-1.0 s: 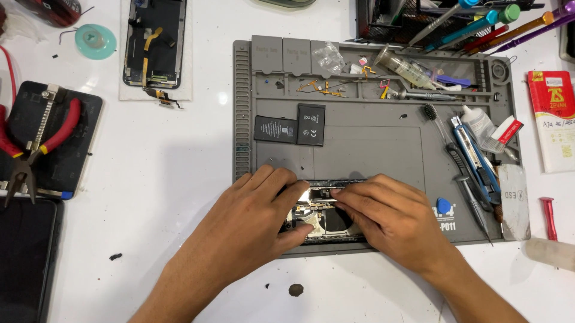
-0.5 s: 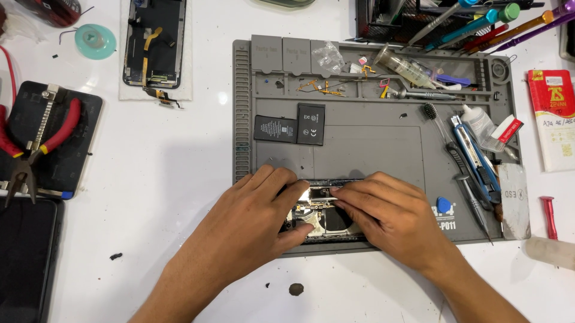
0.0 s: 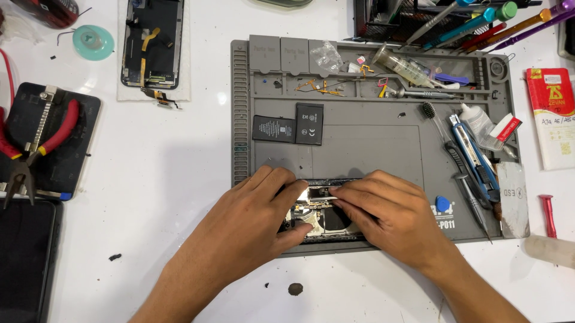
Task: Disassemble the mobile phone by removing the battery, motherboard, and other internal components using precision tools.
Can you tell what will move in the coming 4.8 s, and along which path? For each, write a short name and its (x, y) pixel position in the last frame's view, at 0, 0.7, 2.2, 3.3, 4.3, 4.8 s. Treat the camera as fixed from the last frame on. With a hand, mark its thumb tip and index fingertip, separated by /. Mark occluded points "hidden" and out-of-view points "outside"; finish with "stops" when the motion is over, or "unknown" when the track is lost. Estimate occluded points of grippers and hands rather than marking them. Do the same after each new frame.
left hand: (306, 222)/(303, 187) (305, 223)/(304, 188) (306, 224)/(305, 187) (306, 224)/(304, 189) (306, 224)/(305, 187) (291, 212)/(302, 186)

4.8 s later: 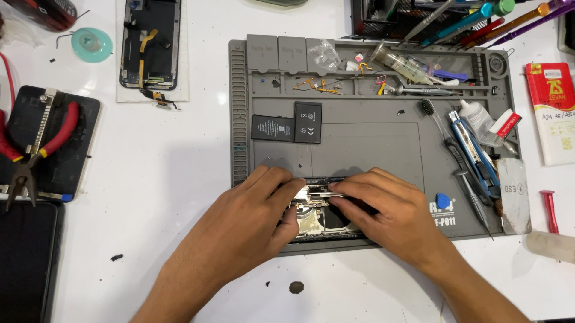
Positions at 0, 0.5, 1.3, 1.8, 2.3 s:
thin metal tweezers: (332, 195) (308, 193) (299, 192) stops
left hand: (290, 212)/(300, 185) (260, 202)/(268, 205) (264, 211)/(283, 197) (270, 216)/(276, 209) (269, 218)/(274, 216)
right hand: (333, 201)/(333, 188) (328, 184)/(313, 185) (318, 184)/(304, 184) stops

